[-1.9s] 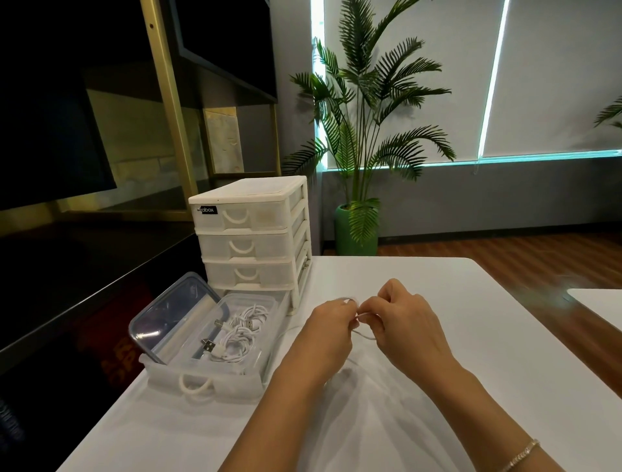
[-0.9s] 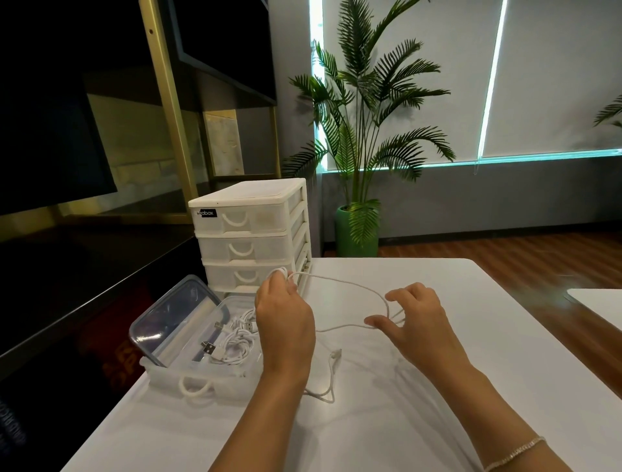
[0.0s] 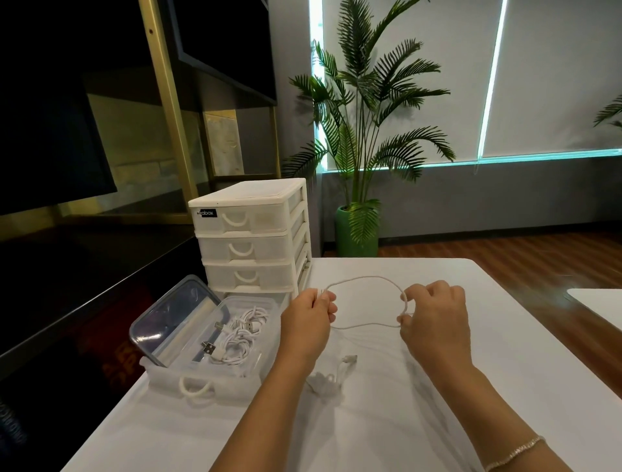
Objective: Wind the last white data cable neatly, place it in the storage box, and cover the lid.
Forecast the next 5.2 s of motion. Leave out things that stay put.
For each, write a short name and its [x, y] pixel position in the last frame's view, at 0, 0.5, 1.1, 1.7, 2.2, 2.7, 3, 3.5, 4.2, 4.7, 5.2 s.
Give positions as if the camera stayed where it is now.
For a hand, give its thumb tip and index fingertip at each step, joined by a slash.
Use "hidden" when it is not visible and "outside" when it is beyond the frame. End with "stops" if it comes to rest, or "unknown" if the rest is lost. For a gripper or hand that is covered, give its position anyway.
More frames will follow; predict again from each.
white data cable: [364, 278] [369, 289] [349, 298] [358, 307] [355, 309] [335, 303] [335, 297] [332, 295] [344, 296] [349, 302] [357, 308]
left hand: [320, 289]/[337, 300] [330, 300]/[345, 309] [330, 297]/[330, 311] [354, 300]/[370, 315] [346, 285]/[367, 287] [328, 283]/[339, 276] [343, 299]/[345, 279] [342, 302]/[343, 279] [348, 285]/[364, 281] [351, 293]/[353, 283] [355, 296]/[359, 312]
right hand: [398, 308]/[403, 290] [393, 294]/[405, 267] [347, 292]/[353, 266] [370, 298]/[359, 278] [362, 295]/[358, 310] [356, 301]/[358, 317] [347, 314]/[351, 322] [345, 304]/[334, 298] [345, 316]/[347, 325] [348, 310]/[343, 303] [355, 306]/[358, 302]

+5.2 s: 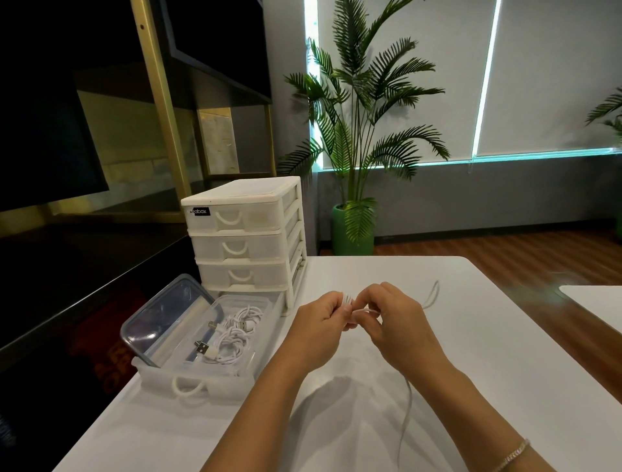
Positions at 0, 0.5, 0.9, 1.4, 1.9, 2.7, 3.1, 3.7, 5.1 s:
white data cable: [351, 306] [353, 306] [346, 302] [330, 286] [337, 283] [328, 280] [346, 291] [359, 322] [363, 307]
left hand: [349, 294]/[353, 310] [352, 298]/[356, 320] [340, 288]/[347, 304] [312, 272]/[330, 284] [317, 265]/[332, 277] [305, 263]/[320, 273] [333, 279]/[349, 297] [344, 314]/[346, 330] [336, 307]/[330, 325]
right hand: [349, 304]/[352, 300] [352, 304]/[349, 295] [358, 304]/[355, 293] [386, 296]/[375, 290] [391, 313]/[377, 308] [400, 320]/[385, 318] [375, 301]/[376, 295] [409, 282]/[405, 295] [409, 270]/[416, 272]

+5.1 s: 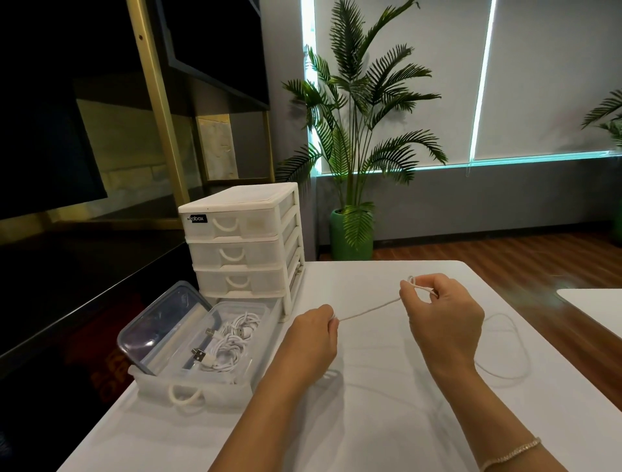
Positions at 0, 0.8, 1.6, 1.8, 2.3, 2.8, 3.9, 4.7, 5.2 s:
white data cable: [360, 313] [352, 299] [316, 299] [311, 300] [297, 297] [297, 296] [311, 301] [347, 312] [347, 317]
left hand: [333, 313]/[327, 331] [316, 306]/[317, 326] [297, 281]/[302, 280] [298, 279]/[309, 273] [283, 283]/[291, 276] [298, 286]/[305, 278] [313, 290]/[330, 290] [352, 301]/[358, 322] [353, 305]/[367, 324]
right hand: [405, 275]/[413, 278] [414, 264]/[405, 272] [386, 290]/[379, 288] [379, 303]/[371, 304] [349, 321]/[339, 324] [323, 333]/[313, 332] [314, 347]/[309, 344] [356, 301]/[357, 299] [359, 299]/[359, 300]

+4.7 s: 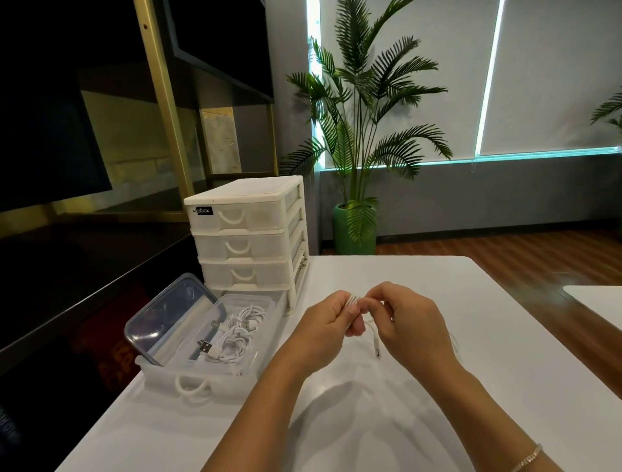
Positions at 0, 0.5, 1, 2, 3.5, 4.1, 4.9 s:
white data cable: [353, 306] [353, 310] [358, 313] [331, 301] [356, 304] [366, 307] [368, 312]
left hand: [358, 295]/[365, 315] [359, 298]/[373, 318] [348, 290]/[357, 314] [317, 281]/[332, 274] [360, 296]/[369, 316] [371, 297]/[381, 315] [362, 293]/[370, 309]
right hand: [362, 294]/[363, 293] [366, 293]/[365, 294] [365, 290]/[362, 292] [347, 308]/[338, 294] [372, 284]/[365, 281] [380, 280]/[360, 293] [361, 290]/[353, 280]

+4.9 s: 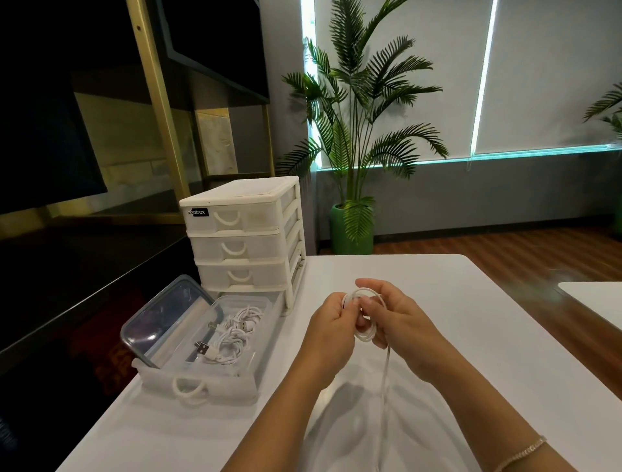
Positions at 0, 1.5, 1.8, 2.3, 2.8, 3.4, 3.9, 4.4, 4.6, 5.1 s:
white data cable: [364, 311] [375, 312] [378, 314] [348, 306] [351, 303] [349, 304] [354, 305] [343, 310] [338, 310] [336, 308]
left hand: [358, 292]/[366, 308] [373, 293]/[366, 272] [374, 296]/[370, 287] [338, 284]/[339, 282] [342, 282]/[357, 295] [346, 280]/[355, 283] [351, 287]/[358, 288] [335, 294]/[343, 296] [329, 292]/[335, 297] [324, 289]/[329, 296]
right hand: [358, 289]/[349, 279] [372, 287]/[363, 310] [373, 298]/[370, 316] [351, 306]/[356, 302] [353, 301]/[351, 291] [352, 296]/[354, 295] [358, 295]/[361, 310] [365, 283]/[371, 306] [371, 276]/[381, 297] [381, 281]/[400, 295]

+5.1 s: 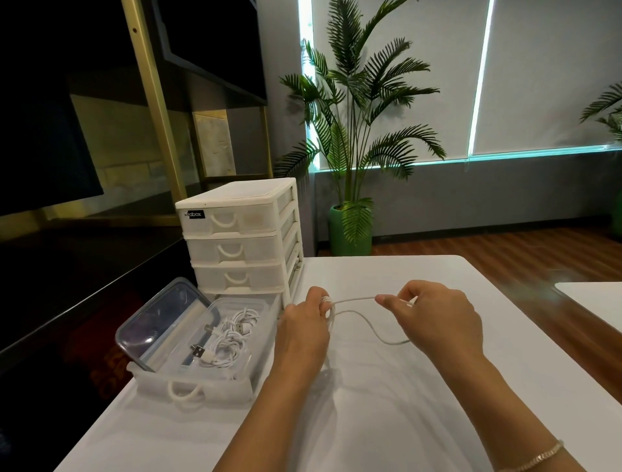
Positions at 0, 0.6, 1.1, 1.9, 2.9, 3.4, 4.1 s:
white data cable: [332, 310] [325, 309] [333, 310] [333, 313] [361, 329] [367, 332] [378, 326]
left hand: [321, 291]/[325, 298] [311, 287]/[318, 292] [324, 288]/[330, 292] [320, 292]/[326, 299] [358, 304]/[357, 311] [364, 310]/[364, 313] [382, 305]/[381, 284]
right hand: [378, 283]/[397, 297] [396, 291]/[418, 264] [342, 317]/[349, 298] [370, 301]/[356, 294] [359, 297]/[358, 307] [359, 291]/[360, 297] [374, 286]/[364, 298]

